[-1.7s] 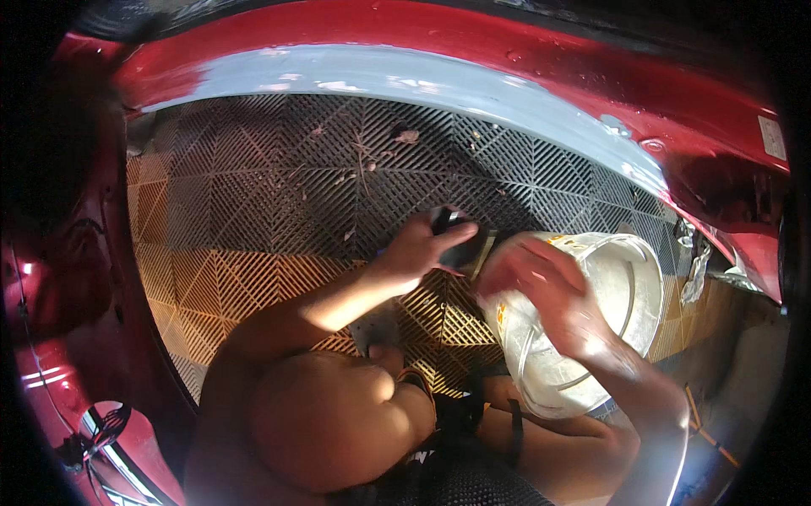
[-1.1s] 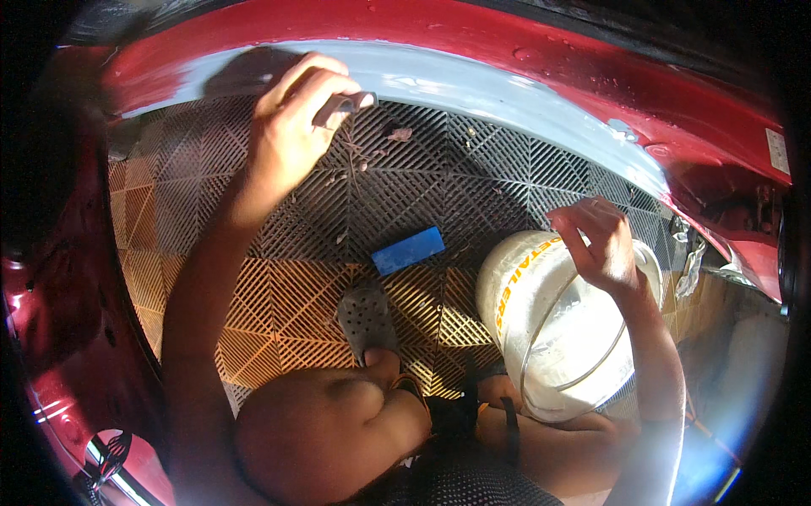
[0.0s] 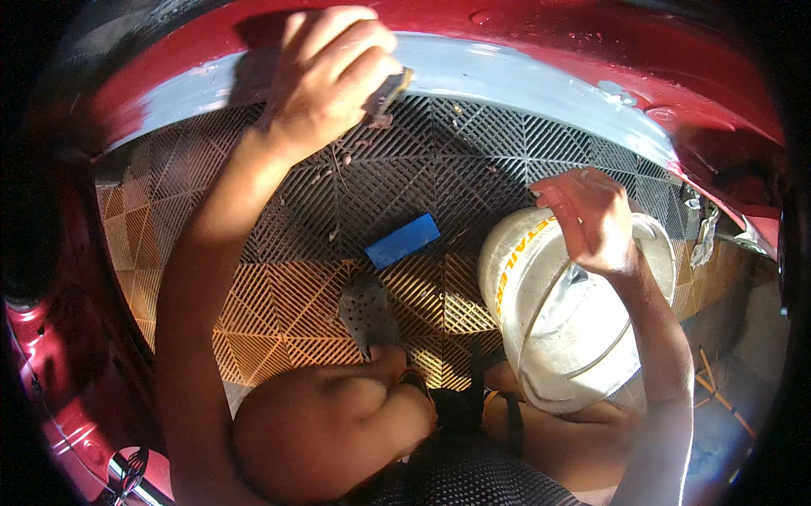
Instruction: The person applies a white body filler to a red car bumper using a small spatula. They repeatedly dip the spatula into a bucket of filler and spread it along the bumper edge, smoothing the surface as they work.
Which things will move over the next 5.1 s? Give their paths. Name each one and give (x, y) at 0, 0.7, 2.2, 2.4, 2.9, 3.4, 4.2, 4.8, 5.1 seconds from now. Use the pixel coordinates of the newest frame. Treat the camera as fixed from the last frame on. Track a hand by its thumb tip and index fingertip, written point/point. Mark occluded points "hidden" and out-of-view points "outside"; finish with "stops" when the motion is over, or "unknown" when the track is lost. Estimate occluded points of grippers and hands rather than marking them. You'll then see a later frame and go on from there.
folded black sandpaper pad: (385, 92) (254, 146) (244, 162) (200, 116) (212, 91) (199, 97) (216, 95) (294, 86) (280, 83)
left hand: (380, 77)/(384, 68) (289, 128)/(278, 123) (272, 155)/(259, 143) (229, 99)/(213, 95) (228, 92)/(221, 79) (227, 97)/(209, 84) (246, 88)/(218, 82) (305, 77)/(275, 63) (302, 80)/(271, 67)
right hand: (545, 197)/(545, 194) (549, 198)/(550, 194) (590, 254)/(595, 195) (589, 242)/(595, 195) (592, 236)/(601, 202) (594, 233)/(602, 196) (573, 228)/(588, 183) (578, 229)/(588, 184) (577, 233)/(591, 189)

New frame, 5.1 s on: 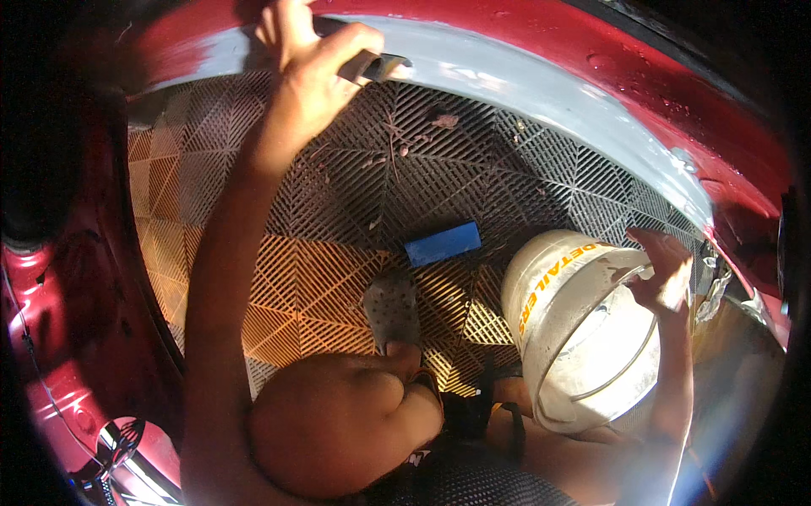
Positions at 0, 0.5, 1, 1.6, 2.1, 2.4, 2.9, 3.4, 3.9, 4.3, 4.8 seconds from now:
folded black sandpaper pad: (365, 61) (325, 53) (209, 72) (421, 236) (477, 199) (447, 192) (471, 196) (443, 187) (456, 197) (358, 138) (428, 177)
left hand: (386, 64)/(361, 42) (355, 57)/(321, 38) (239, 59)/(204, 65) (444, 227)/(436, 223) (476, 201)/(482, 190) (422, 170)/(431, 169) (494, 236)/(480, 160) (461, 200)/(451, 165) (463, 204)/(463, 174) (364, 130)/(378, 118) (416, 173)/(423, 165)
right hand: (611, 272)/(632, 233) (613, 268)/(630, 230) (605, 269)/(629, 219) (561, 274)/(549, 287) (497, 191)/(499, 160) (483, 196)/(480, 170) (485, 186)/(480, 177) (475, 201)/(475, 181) (492, 186)/(482, 172) (525, 205)/(520, 182) (447, 200)/(450, 171)

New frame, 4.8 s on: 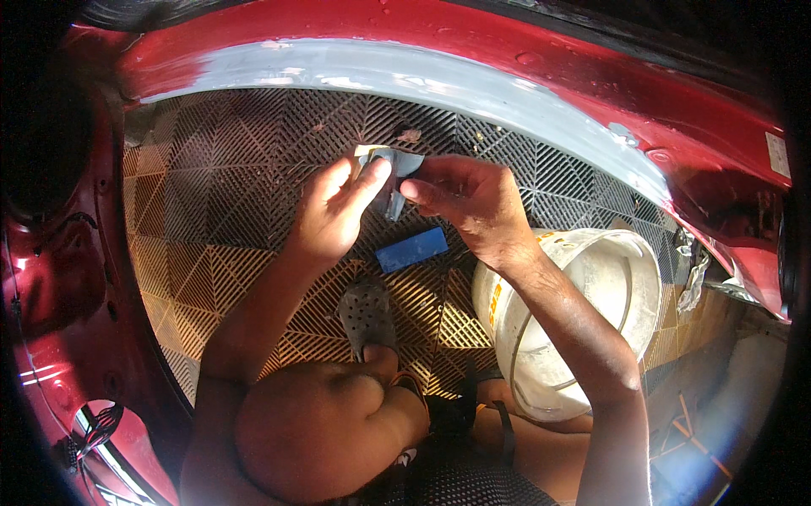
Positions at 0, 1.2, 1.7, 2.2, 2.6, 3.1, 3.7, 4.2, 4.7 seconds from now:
folded black sandpaper pad: (390, 175) (394, 179) (379, 195) (393, 209) (277, 90) (267, 75) (287, 82) (240, 84) (174, 67)
left hand: (380, 171)/(387, 166) (398, 188)/(387, 171) (383, 183)/(384, 174) (399, 213)/(396, 196) (301, 92)/(291, 82) (278, 76)/(269, 62) (303, 76)/(290, 64) (265, 71)/(246, 69) (189, 43)/(185, 53)
right hand: (406, 189)/(410, 169) (432, 172)/(424, 171) (410, 210)/(414, 164) (422, 214)/(433, 205) (523, 216)/(513, 205) (614, 218)/(605, 218) (614, 216)/(606, 223) (589, 253)/(604, 216) (572, 230)/(598, 210)

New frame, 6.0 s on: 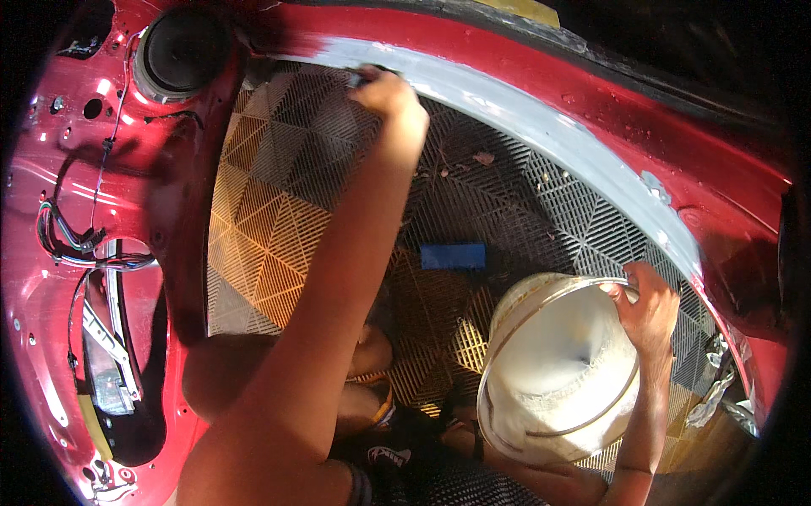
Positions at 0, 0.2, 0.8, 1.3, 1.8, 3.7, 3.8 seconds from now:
folded black sandpaper pad: (367, 77) (339, 67) (317, 67) (376, 76) (395, 84) (329, 72) (321, 68)
left hand: (367, 71)/(372, 77) (333, 52)/(336, 57) (316, 55)/(314, 62) (380, 65)/(374, 75) (386, 69)/(388, 76) (327, 52)/(332, 60) (323, 52)/(328, 60)

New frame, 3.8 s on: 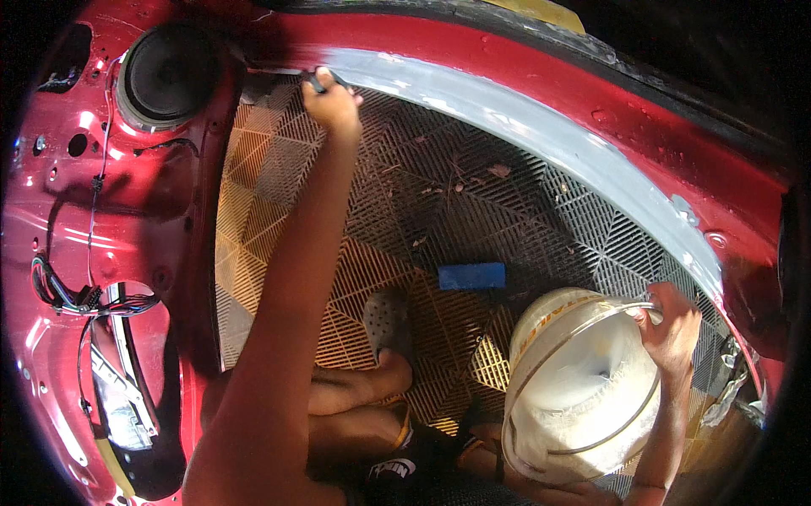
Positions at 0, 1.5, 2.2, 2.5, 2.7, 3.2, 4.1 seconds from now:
folded black sandpaper pad: (324, 82) (367, 86) (355, 92) (360, 163) (428, 231) (515, 255) (431, 187)
left hand: (325, 65)/(331, 74) (368, 76)/(366, 77) (347, 75)/(355, 82) (379, 144)/(378, 158) (438, 226)/(435, 230) (538, 250)/(550, 257) (443, 184)/(449, 190)
right hand: (629, 305)/(654, 292) (627, 305)/(653, 290) (626, 301)/(654, 284) (590, 325)/(592, 325) (564, 293)/(560, 309) (601, 227)/(569, 259) (585, 333)/(576, 335)

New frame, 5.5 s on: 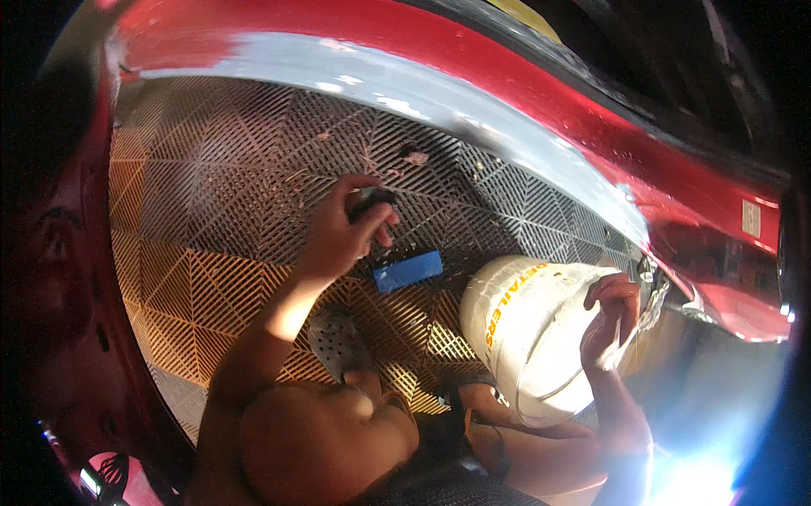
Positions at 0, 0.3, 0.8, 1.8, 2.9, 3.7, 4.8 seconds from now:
folded black sandpaper pad: (370, 204) (400, 214) (449, 233) (294, 112) (274, 84) (299, 82) (274, 82)
left hand: (383, 205)/(385, 187) (403, 207)/(410, 198) (437, 244)/(448, 216) (311, 108)/(301, 102) (317, 95)/(310, 83) (336, 101)/(326, 82) (314, 98)/(303, 85)
right hand: (598, 294)/(591, 282) (497, 301)/(487, 304) (519, 276)/(523, 256) (554, 211)/(554, 203) (584, 213)/(579, 214) stops

